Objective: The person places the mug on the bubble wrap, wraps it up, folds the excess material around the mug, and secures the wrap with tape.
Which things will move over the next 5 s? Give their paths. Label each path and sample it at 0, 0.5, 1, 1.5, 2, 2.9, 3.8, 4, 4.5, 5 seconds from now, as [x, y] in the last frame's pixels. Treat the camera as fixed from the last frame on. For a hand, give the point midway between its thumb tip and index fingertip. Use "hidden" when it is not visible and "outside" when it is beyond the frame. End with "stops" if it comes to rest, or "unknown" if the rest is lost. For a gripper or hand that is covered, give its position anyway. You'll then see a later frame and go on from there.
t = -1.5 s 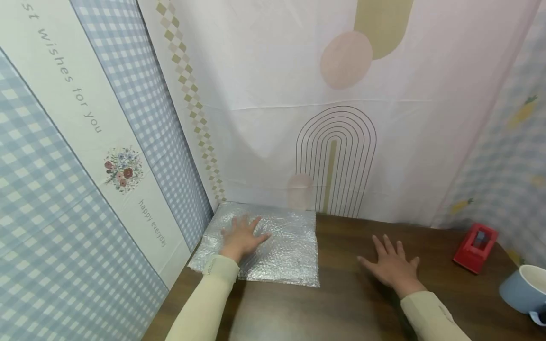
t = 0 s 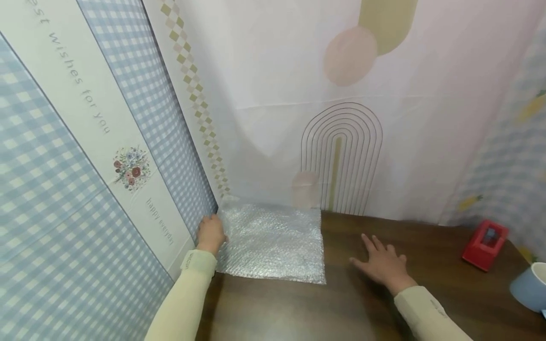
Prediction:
bubble wrap sheet: [270, 242] [270, 241] [275, 242] [280, 243] [291, 246] [309, 252] [313, 255] [311, 255] [319, 253] [332, 256]
left hand: [223, 231] [222, 223] [227, 219] [235, 224] [243, 225] [263, 227] [268, 227] [266, 226] [269, 226] [265, 232]
right hand: [358, 246] [357, 245] [354, 247] [350, 243] [353, 240] [371, 242] [374, 247] [369, 247] [374, 248] [391, 245]

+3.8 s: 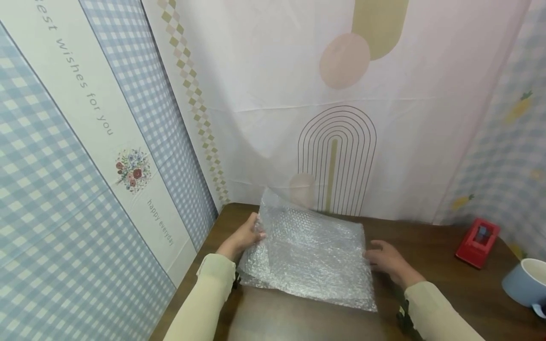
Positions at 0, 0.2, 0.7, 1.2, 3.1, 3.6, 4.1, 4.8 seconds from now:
bubble wrap sheet: [311, 256] [308, 256] [316, 254] [328, 257] [358, 265] [361, 268] [370, 266] [371, 258]
bubble wrap sheet: hidden hidden [303, 258] [298, 253] [262, 244] stops
left hand: [266, 228] [264, 227] [267, 227] [263, 233] [240, 249] stops
right hand: [370, 247] [365, 248] [370, 249] [386, 246] [386, 263] [386, 270] [396, 270] [396, 261]

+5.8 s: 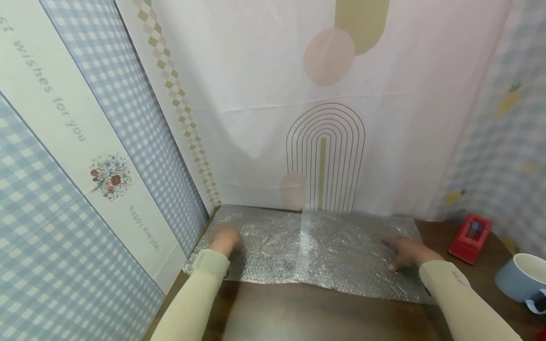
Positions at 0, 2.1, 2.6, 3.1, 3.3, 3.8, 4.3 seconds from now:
light blue mug: [520, 278] hidden hidden [440, 243] [406, 234] [375, 234] [374, 234]
left hand: [244, 246] [312, 246] stops

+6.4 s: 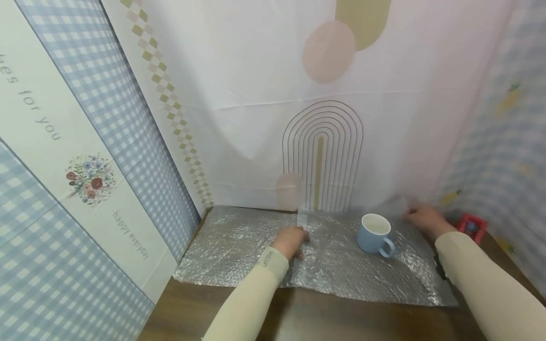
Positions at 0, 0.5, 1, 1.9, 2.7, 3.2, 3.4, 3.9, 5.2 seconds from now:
bubble wrap sheet: [365, 256] [363, 256] [364, 256] [362, 256] [364, 257] [365, 255] [366, 255] [370, 257] [387, 248]
left hand: [308, 250] [307, 249] [307, 250] [307, 249] [301, 258] [306, 264] [307, 256] [315, 245] [373, 209]
right hand: [407, 220] [391, 217] [382, 217] [374, 228] [381, 231] [383, 229] [383, 231] [382, 231] [393, 223]

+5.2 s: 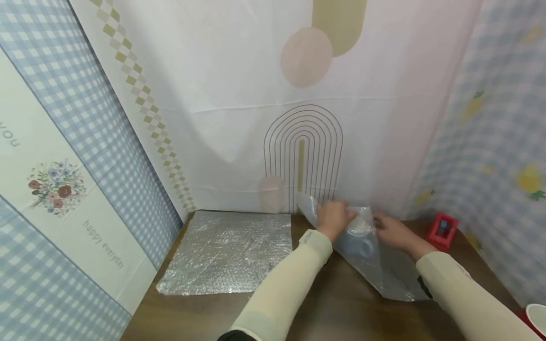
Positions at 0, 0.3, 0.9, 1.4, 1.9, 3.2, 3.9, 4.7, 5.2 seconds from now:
light blue mug: [358, 241] [358, 241] [358, 241] [355, 244] [355, 244] [345, 248] stops
bubble wrap sheet: [367, 249] [367, 250] [364, 251] [360, 250] [361, 248] [357, 259] [361, 256] stops
left hand: [354, 211] [354, 211] [346, 208] [305, 211] [309, 213] [345, 216] [350, 231] [341, 223] [342, 230]
right hand: [372, 224] [370, 214] [358, 225] [358, 229] [359, 229] [338, 232] [356, 209] [351, 232] [367, 227]

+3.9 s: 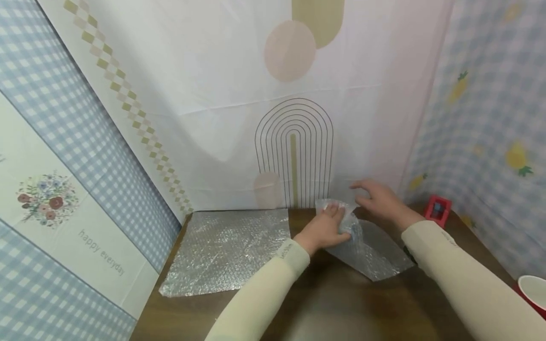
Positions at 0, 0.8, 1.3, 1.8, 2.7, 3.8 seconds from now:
bubble wrap sheet: [360, 242] [353, 241] [357, 241] [360, 239] [348, 232] [343, 233]
left hand: [348, 219] [338, 212] [340, 218] [342, 218] [348, 222] [344, 214]
right hand: [352, 196] [348, 220] [364, 213] [399, 238] [359, 208] [343, 220]

